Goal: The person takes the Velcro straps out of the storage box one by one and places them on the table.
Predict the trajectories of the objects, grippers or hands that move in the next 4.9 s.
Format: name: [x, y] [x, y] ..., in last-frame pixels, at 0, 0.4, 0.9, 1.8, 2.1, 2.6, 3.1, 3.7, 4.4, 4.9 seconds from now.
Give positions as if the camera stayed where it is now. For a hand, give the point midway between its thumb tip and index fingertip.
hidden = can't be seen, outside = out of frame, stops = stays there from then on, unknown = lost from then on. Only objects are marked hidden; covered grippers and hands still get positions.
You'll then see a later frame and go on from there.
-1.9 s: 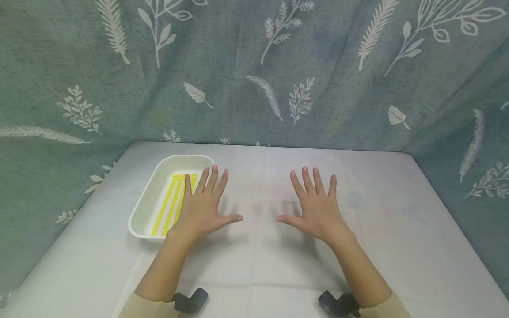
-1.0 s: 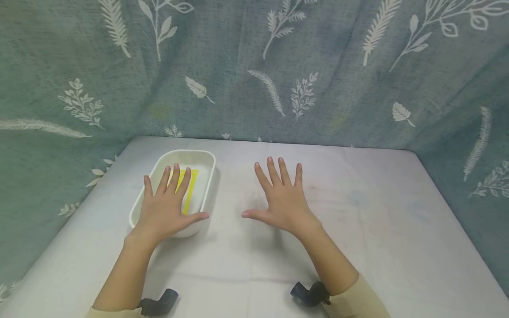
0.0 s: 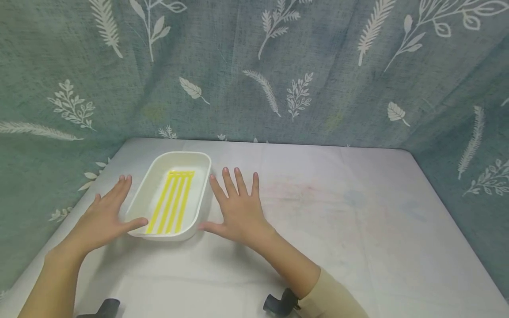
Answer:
white plastic storage box: [169, 195] [169, 195] [169, 196] [170, 195] [173, 195] [177, 195] [183, 195] [194, 193] [202, 193] [209, 195]
left hand: [131, 198] [126, 202] [126, 204] [130, 204] [133, 204] [137, 205] [145, 205] [156, 203] [165, 205] [172, 206]

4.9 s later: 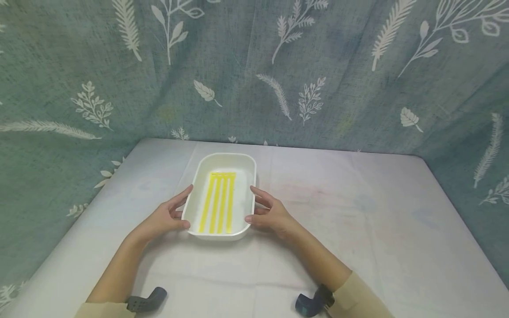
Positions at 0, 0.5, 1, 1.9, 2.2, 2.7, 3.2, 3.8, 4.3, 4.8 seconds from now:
white plastic storage box: [220, 195] [228, 196] [237, 196] [251, 197] [257, 198] [268, 198] [277, 200] [289, 203] [294, 206] [295, 208]
left hand: [185, 205] [192, 205] [201, 206] [216, 206] [221, 206] [233, 205] [242, 206] [253, 209] [255, 213] [256, 213]
right hand: [239, 202] [247, 203] [255, 204] [270, 206] [277, 206] [287, 207] [297, 208] [308, 213] [313, 217] [315, 219]

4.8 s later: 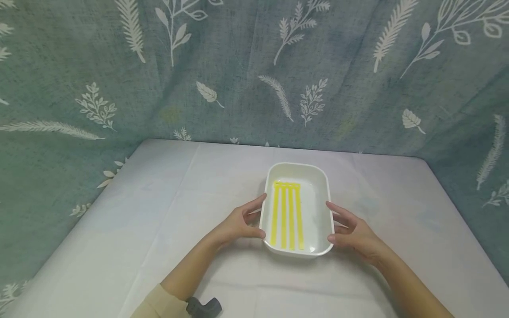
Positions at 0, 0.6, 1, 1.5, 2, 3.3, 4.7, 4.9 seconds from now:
right hand: [316, 220] [323, 216] [333, 205] [323, 194] [304, 175] [270, 182] [269, 189] [269, 186]

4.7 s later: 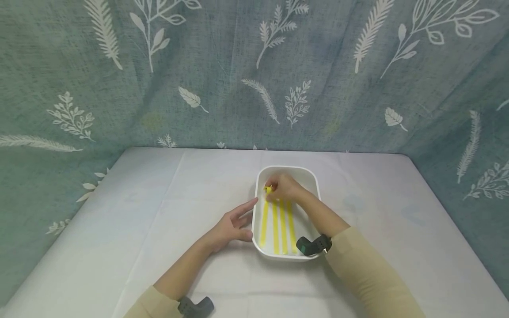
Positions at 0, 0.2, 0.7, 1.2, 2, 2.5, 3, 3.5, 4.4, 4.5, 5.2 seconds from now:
yellow Velcro strap: [265, 216] [264, 211] [264, 203] [267, 193] [268, 185] [273, 180] [284, 172] [301, 172] [339, 197] [342, 203] [344, 217]
right hand: [258, 193] [257, 190] [255, 179] [256, 166] [257, 164] [263, 161] [273, 152] [292, 152] [326, 176] [329, 181] [331, 198]

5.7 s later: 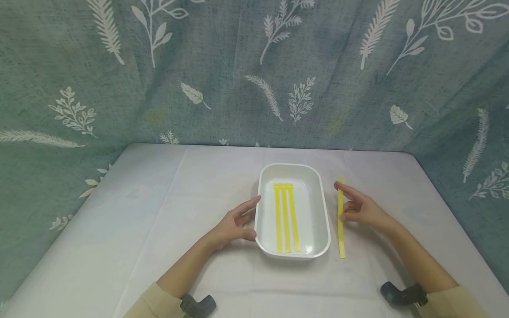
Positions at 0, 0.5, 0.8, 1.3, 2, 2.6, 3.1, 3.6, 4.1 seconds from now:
right hand: [327, 200] [324, 205] [325, 207] [324, 209] [323, 206] [318, 190] [310, 177] [298, 163] [282, 164]

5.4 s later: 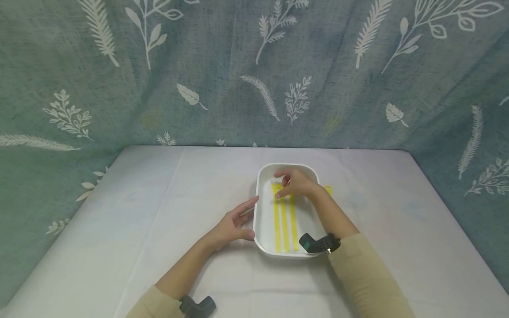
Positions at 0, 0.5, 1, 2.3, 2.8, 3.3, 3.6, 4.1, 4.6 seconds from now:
yellow Velcro strap: [277, 217] [274, 217] [269, 217] [269, 201] [271, 190] [272, 185] [272, 179] [281, 171] [296, 168]
right hand: [266, 188] [263, 193] [259, 193] [255, 175] [255, 168] [258, 166] [260, 163] [270, 156] [285, 152]

